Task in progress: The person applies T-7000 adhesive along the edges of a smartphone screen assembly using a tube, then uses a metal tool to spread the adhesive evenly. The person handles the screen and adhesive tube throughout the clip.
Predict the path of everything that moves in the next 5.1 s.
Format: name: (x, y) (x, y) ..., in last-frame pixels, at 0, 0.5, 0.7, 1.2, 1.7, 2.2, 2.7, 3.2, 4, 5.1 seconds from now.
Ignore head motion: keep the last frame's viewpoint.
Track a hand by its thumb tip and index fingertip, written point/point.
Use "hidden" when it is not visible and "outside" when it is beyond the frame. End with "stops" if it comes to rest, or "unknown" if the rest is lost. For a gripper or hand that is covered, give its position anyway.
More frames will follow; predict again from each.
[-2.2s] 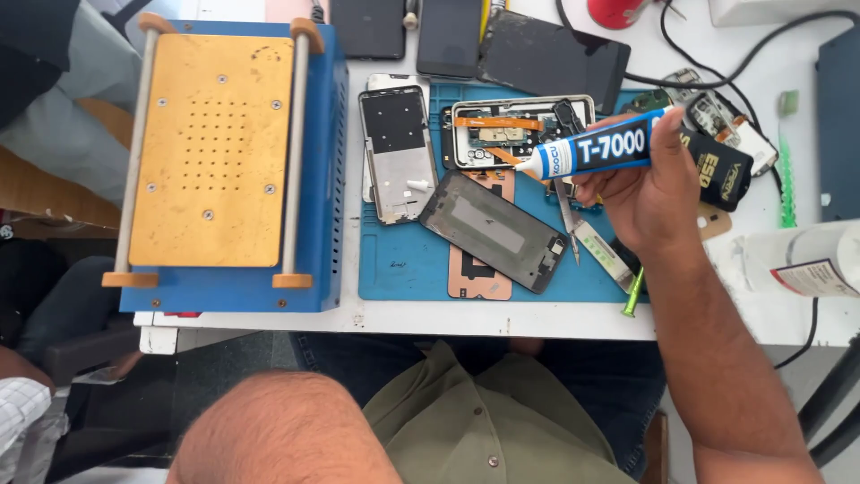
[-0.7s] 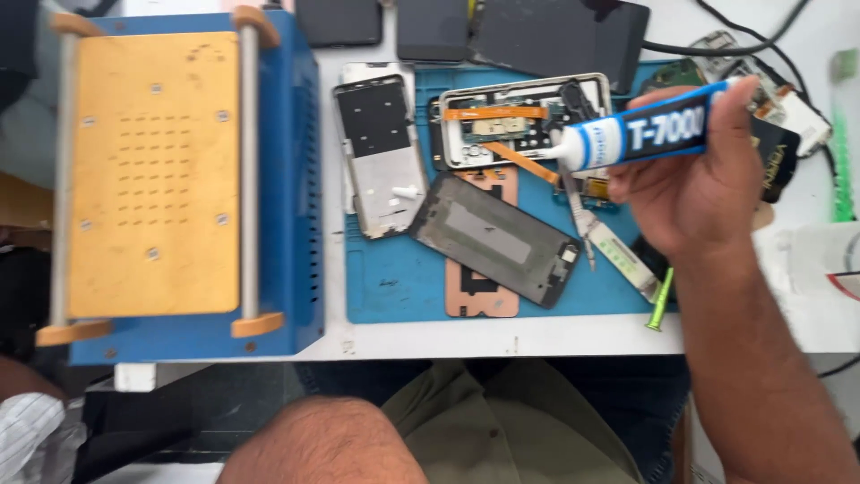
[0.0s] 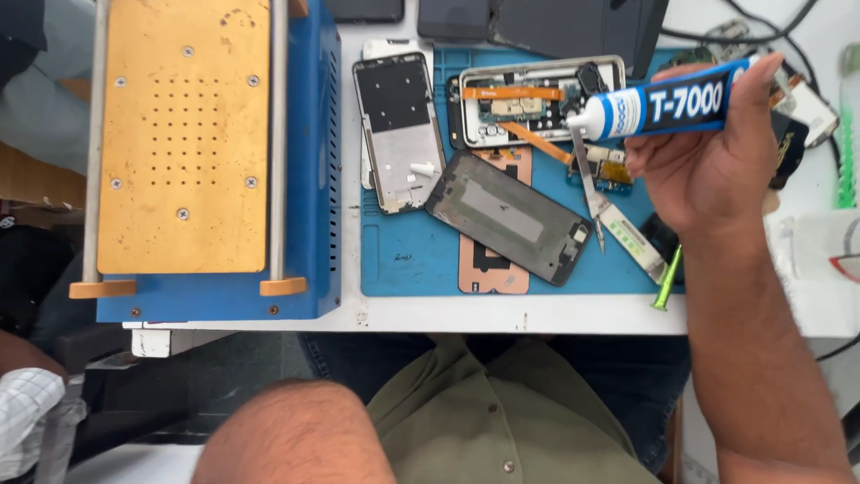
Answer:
blue and white T-7000 adhesive tube: (672, 104) (675, 105) (677, 105) (684, 101) (745, 79) (773, 100) (809, 87) (712, 104) (681, 133) (678, 132)
dark grey smartphone screen assembly: (509, 216) (509, 216) (509, 216) (511, 210) (520, 129) (569, 135) (582, 146) (575, 146) (570, 152) (571, 154)
right hand: (776, 78)/(666, 117) (785, 74)/(673, 114) (784, 75)/(677, 113) (787, 73)/(678, 112) (832, 73)/(734, 108) outside/(764, 104) outside/(790, 88) (809, 110)/(715, 85) (736, 170)/(704, 105) (737, 158)/(699, 100)

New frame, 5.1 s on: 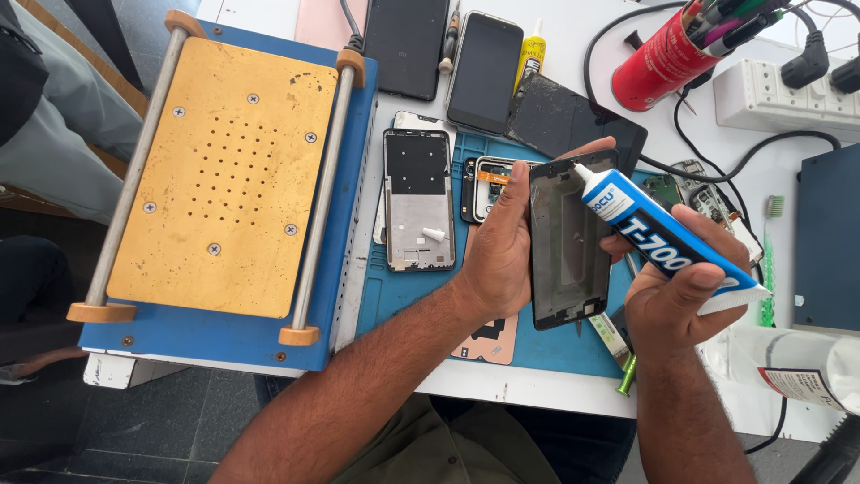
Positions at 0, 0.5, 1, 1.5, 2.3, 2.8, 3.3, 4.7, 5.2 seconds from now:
blue and white T-7000 adhesive tube: (664, 241) (663, 242) (654, 244) (655, 247) (649, 248) (643, 251) (656, 247) (644, 254) (643, 256)
left hand: (513, 161)/(600, 153) (514, 163)/(600, 155) (512, 164)/(598, 156) (517, 168)/(598, 158) (518, 168)/(606, 161) (518, 166)/(604, 158) (515, 168)/(600, 157) (526, 171)/(605, 163) (528, 170)/(607, 164)
right hand: (712, 275)/(681, 217) (709, 277)/(683, 218) (695, 280)/(673, 220) (694, 280)/(677, 222) (689, 285)/(672, 226) (681, 288)/(667, 223) (698, 281)/(678, 222) (682, 294)/(669, 228) (681, 293)/(668, 229)

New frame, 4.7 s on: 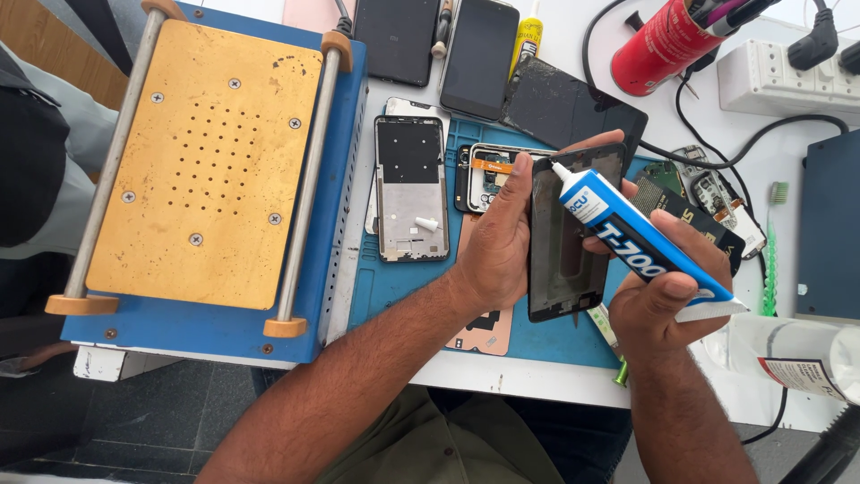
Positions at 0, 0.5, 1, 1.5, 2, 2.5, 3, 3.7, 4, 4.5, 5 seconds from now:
blue and white T-7000 adhesive tube: (641, 243) (640, 245) (639, 245) (630, 247) (629, 250) (629, 251) (629, 251) (624, 253) (622, 255) stops
left hand: (519, 157)/(603, 149) (520, 156)/(604, 150) (518, 156)/(605, 150) (519, 161)/(604, 149) (519, 156)/(604, 147) (520, 158)/(604, 148) (517, 159)/(602, 149) (518, 153)/(598, 148) (511, 153)/(594, 143) (503, 150)/(590, 136) (498, 145)/(587, 130)
right hand: (679, 284)/(667, 216) (678, 283)/(667, 217) (677, 288)/(666, 222) (671, 294)/(657, 231) (666, 295)/(658, 234) (668, 298)/(656, 236) (666, 295)/(660, 235) (667, 299)/(646, 231) (664, 298)/(643, 232) stops

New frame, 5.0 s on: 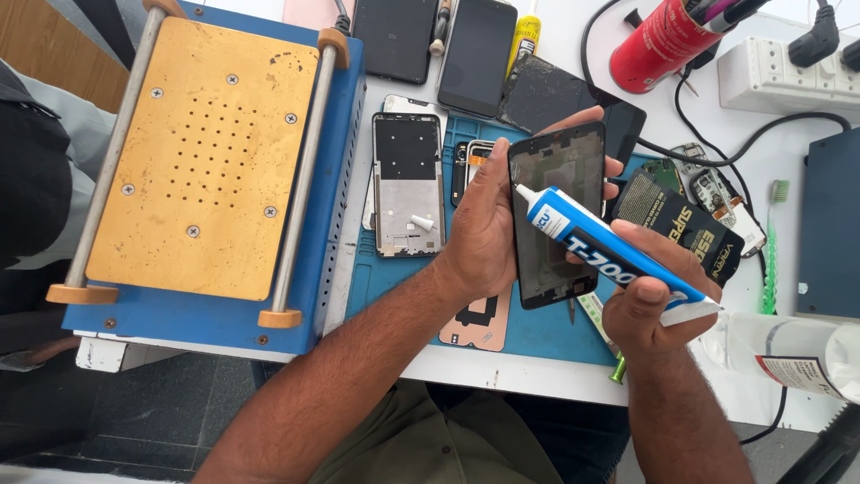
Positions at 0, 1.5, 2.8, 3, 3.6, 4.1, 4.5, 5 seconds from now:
blue and white T-7000 adhesive tube: (611, 251) (607, 260) (609, 265) (609, 266) (607, 267) (608, 269) (608, 271) (614, 276)
dark grey smartphone screen assembly: (558, 215) (550, 200) (541, 185) (538, 182) (529, 174) (525, 169) (521, 165) (516, 160)
left hand: (492, 139)/(582, 124) (480, 127)/(571, 112) (463, 120)/(557, 94) (460, 117)/(552, 89) (448, 116)/(541, 82) (442, 114)/(534, 78) (434, 111)/(526, 77) (425, 112)/(515, 70)
right hand: (653, 289)/(636, 232) (650, 294)/(618, 230) (655, 294)/(628, 240) (657, 292)/(627, 242) (655, 292)/(623, 242) (658, 291)/(625, 243) (663, 290)/(626, 243) (670, 295)/(626, 244)

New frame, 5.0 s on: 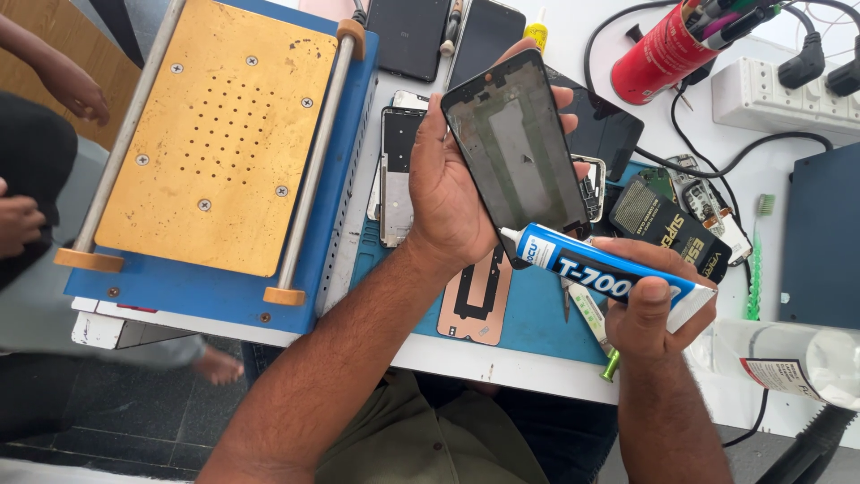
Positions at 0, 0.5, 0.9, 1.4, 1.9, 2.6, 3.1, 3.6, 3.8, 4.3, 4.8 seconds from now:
blue and white T-7000 adhesive tube: (607, 273) (611, 276) (619, 281) (623, 286) (625, 296) (607, 299) (609, 293) stops
dark grey smartphone screen assembly: (517, 156) (514, 151) (513, 149) (514, 149) (535, 166) (555, 202) stops
left hand: (431, 104)/(521, 68) (426, 102)/(516, 66) (424, 99)/(513, 63) (426, 97)/(518, 73) (459, 99)/(546, 74) (522, 110)/(597, 122) (519, 113)/(595, 136) (506, 107)/(592, 112) stops
right hand: (662, 291)/(620, 243) (667, 286)/(619, 245) (674, 292)/(624, 249) (677, 289)/(629, 254) (670, 285)/(627, 257) (631, 281)/(604, 263) (640, 279)/(609, 262) (656, 281)/(617, 264) stops

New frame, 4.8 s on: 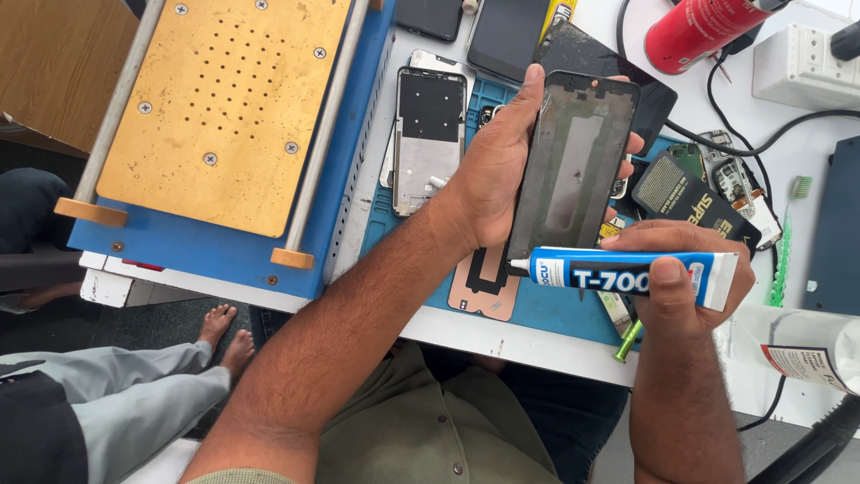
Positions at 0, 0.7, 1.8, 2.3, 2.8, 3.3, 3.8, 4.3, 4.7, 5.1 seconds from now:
blue and white T-7000 adhesive tube: (625, 273) (629, 272) (626, 271) (626, 269) (639, 269) (653, 268) (644, 270) (648, 271) (653, 271) (663, 268)
left hand: (528, 73)/(621, 81) (528, 68)/(620, 75) (523, 64)/(616, 90) (524, 70)/(607, 101) (527, 69)/(612, 94) (528, 68)/(614, 81) stops
right hand: (670, 259)/(633, 245) (672, 259)/(635, 245) (663, 260)/(628, 241) (657, 252)/(628, 233) (669, 253)/(641, 240) (680, 250)/(654, 239) (675, 253)/(646, 239) (674, 253)/(650, 242) (676, 252)/(656, 241) (684, 251)/(665, 237)

